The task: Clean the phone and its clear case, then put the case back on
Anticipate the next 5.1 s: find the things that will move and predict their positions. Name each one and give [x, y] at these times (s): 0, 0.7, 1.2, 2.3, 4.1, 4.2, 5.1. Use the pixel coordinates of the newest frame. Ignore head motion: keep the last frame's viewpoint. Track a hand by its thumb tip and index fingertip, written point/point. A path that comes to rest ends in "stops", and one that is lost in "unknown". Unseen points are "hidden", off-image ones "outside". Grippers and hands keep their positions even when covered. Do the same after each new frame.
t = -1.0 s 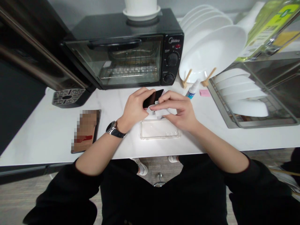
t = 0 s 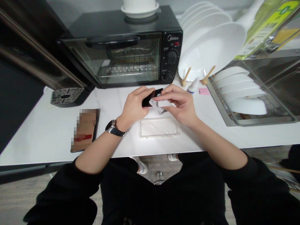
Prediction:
crumpled white cleaning wipe: [159, 104] [163, 100] [158, 106] [161, 102] [157, 112] [159, 108] [158, 113]
left hand: [152, 102]/[158, 94] [152, 103]/[159, 93] [154, 102]/[158, 95] [154, 103]/[159, 94] [158, 105]/[160, 96] [157, 104]/[160, 96] [159, 106]/[159, 97]
right hand: [157, 106]/[154, 99] [160, 101]/[157, 93] [156, 108]/[153, 101] [159, 103]/[157, 96] [157, 112]/[150, 109] [159, 108]/[153, 103] [157, 114]/[150, 112]

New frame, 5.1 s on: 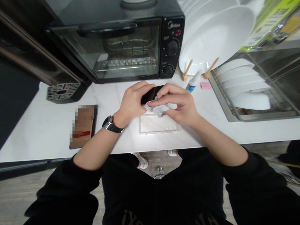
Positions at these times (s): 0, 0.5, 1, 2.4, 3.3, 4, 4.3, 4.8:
pink smartphone with black screen: [149, 96] [133, 82] [136, 94] [151, 100] [155, 109] [153, 105] [156, 109] [156, 112]
crumpled white cleaning wipe: [157, 109] [169, 87] [162, 101] [152, 120] [145, 98] [157, 122] [165, 99] [150, 96]
left hand: [159, 101]/[159, 92] [116, 67]/[153, 83] [135, 72]/[146, 86] [135, 82]/[155, 79] [142, 84]/[161, 81] [139, 83]/[159, 81] [145, 85]/[165, 84] [150, 88]/[166, 85]
right hand: [156, 109]/[149, 107] [167, 87]/[162, 78] [160, 103]/[154, 95] [155, 116]/[146, 123] [150, 102]/[138, 98] [164, 120]/[151, 121] [175, 101]/[158, 97] [154, 98]/[144, 96]

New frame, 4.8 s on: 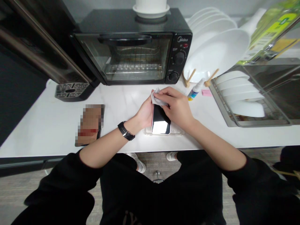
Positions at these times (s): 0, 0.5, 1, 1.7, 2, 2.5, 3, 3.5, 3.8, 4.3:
pink smartphone with black screen: [161, 114] [159, 108] [162, 112] [159, 111] [158, 106] [162, 112] [161, 113] [158, 107] [161, 111] [162, 115]
crumpled white cleaning wipe: [157, 99] [153, 126] [167, 105] [150, 99] [151, 121] [168, 102] [154, 95] [151, 122] [164, 118] [162, 96]
left hand: [156, 92]/[172, 90] [148, 86]/[167, 86] [153, 89]/[170, 89] [153, 89]/[167, 84] [146, 86]/[163, 83] [153, 89]/[169, 88] [154, 93]/[169, 88] [147, 86]/[164, 84] [151, 88]/[169, 89] [156, 93]/[170, 92]
right hand: [161, 100]/[152, 98] [155, 128]/[151, 127] [171, 107]/[163, 106] [152, 102]/[145, 101] [155, 122]/[148, 122] [174, 104]/[164, 101] [158, 96]/[149, 95] [158, 123]/[148, 124] [172, 119]/[161, 118] [170, 98]/[159, 94]

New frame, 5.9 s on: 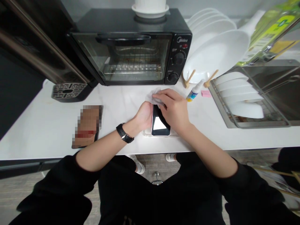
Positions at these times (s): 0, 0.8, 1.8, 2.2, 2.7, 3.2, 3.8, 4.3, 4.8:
pink smartphone with black screen: [161, 116] [157, 111] [159, 113] [157, 109] [160, 115] [160, 117] [156, 108] [160, 113] hidden
crumpled white cleaning wipe: [155, 99] [160, 119] [152, 114] [152, 126] [164, 100] [152, 98] [157, 128] [165, 100] [149, 103]
left hand: [156, 96]/[168, 89] [147, 88]/[165, 89] [149, 91]/[167, 91] [146, 87]/[164, 87] [151, 91]/[169, 92] [158, 97]/[169, 90] [145, 86]/[163, 85] [151, 90]/[169, 90] unknown
right hand: [160, 100]/[151, 98] [167, 122]/[159, 120] [154, 117]/[147, 116] [162, 128]/[154, 129] [171, 103]/[163, 102] [157, 102]/[148, 101] [167, 130]/[156, 130] [172, 102]/[163, 101] [155, 105]/[146, 104]

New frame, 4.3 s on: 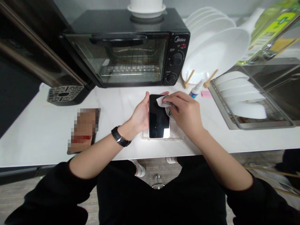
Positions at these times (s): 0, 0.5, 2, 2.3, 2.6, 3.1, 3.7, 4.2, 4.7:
pink smartphone with black screen: [159, 116] hidden [158, 118] [155, 108] [155, 108] [158, 119] [147, 101] [153, 105] [154, 110]
crumpled white cleaning wipe: [164, 102] [148, 106] [149, 101] [147, 119] [152, 125] [147, 100] [170, 102] [174, 103] [175, 101]
right hand: [171, 104]/[162, 103] [154, 107]/[145, 106] [154, 103]/[144, 102] [151, 122]/[143, 121] [158, 130]/[151, 128] [154, 101]/[145, 100] [177, 105]/[167, 98] [181, 97]/[171, 96] [167, 122]/[167, 110]

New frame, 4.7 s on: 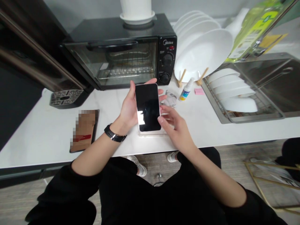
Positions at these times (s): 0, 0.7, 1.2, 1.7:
pink smartphone with black screen: [148, 108] [176, 126] [162, 129] [153, 127]
clear phone case: [156, 131] [155, 128] [146, 125] [143, 120]
left hand: [133, 79]/[155, 79] [154, 119]/[152, 121] [150, 126]/[145, 115] [145, 120]/[142, 114]
right hand: [160, 118]/[160, 107] [179, 134]/[176, 128] [164, 134]/[163, 119] [161, 132]/[157, 119]

